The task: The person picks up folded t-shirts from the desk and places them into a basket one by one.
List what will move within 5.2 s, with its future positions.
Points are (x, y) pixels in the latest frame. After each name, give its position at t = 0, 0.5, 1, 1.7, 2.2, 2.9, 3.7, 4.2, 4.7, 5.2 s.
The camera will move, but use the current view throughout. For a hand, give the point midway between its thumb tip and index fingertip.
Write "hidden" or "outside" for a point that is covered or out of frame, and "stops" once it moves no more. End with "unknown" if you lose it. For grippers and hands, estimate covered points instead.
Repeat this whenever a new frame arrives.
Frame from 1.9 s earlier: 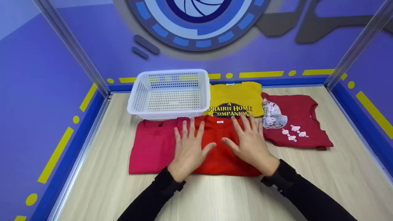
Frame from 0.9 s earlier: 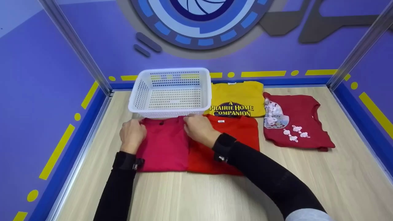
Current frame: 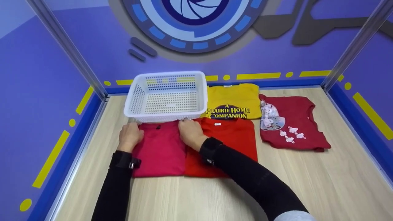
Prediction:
pink folded t-shirt: (160, 149) (159, 149) (157, 150) (157, 137) (159, 120) (159, 95) (164, 102) (167, 101) (168, 99) (170, 97)
left hand: (143, 133) (144, 131) (143, 129) (132, 122) (132, 105) (133, 76) (148, 89) (149, 95) (150, 90) (153, 88)
right hand: (185, 131) (185, 131) (181, 132) (185, 121) (191, 105) (189, 75) (191, 88) (192, 93) (195, 89) (195, 87)

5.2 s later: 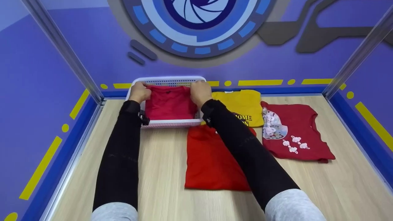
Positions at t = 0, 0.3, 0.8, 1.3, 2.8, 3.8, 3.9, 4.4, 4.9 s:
bright red folded t-shirt: (219, 158) (219, 158) (219, 158) (219, 158) (219, 158) (225, 161) (226, 161) (225, 161) (227, 158)
left hand: (152, 92) (153, 87) (164, 119) (181, 109) (200, 148) (197, 140) (196, 140) (198, 139) (202, 135)
right hand: (196, 93) (196, 94) (192, 119) (191, 105) (240, 148) (247, 139) (248, 139) (246, 137) (249, 133)

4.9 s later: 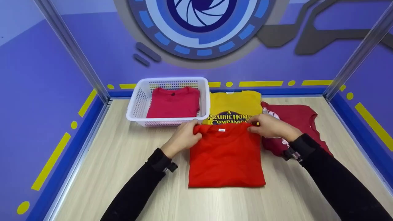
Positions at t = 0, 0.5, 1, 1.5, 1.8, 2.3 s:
bright red folded t-shirt: (226, 155) (225, 143) (211, 127) (192, 126) (176, 116) (165, 106)
left hand: (203, 133) (201, 124) (182, 115) (162, 110) (146, 102) (134, 85)
right hand: (249, 131) (255, 120) (246, 115) (226, 110) (208, 102) (195, 85)

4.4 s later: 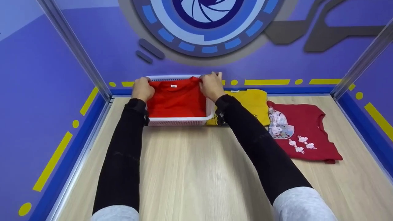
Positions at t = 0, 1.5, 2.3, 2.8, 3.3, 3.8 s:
left hand: (153, 88) (172, 117) (204, 117) (229, 130) (229, 120) (231, 123)
right hand: (201, 85) (188, 115) (216, 113) (248, 115) (253, 116) (251, 121)

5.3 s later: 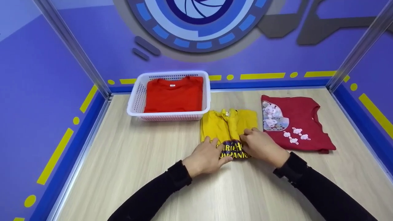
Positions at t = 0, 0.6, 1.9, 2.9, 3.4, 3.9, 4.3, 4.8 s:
yellow printed t-shirt: (229, 134) (228, 138) (228, 143) (229, 143) (226, 135) (212, 114) (197, 114) (175, 103)
left hand: (229, 153) (224, 157) (200, 131) (205, 127) (200, 121) (183, 106) (167, 100) (142, 89)
right hand: (244, 145) (246, 149) (249, 123) (248, 120) (251, 113) (247, 102) (233, 98) (207, 85)

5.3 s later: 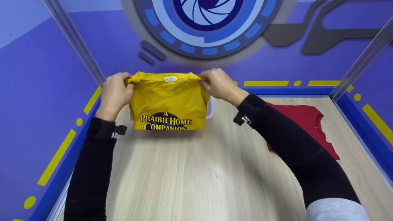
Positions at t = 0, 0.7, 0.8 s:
left hand: (136, 84) (146, 77) (147, 78)

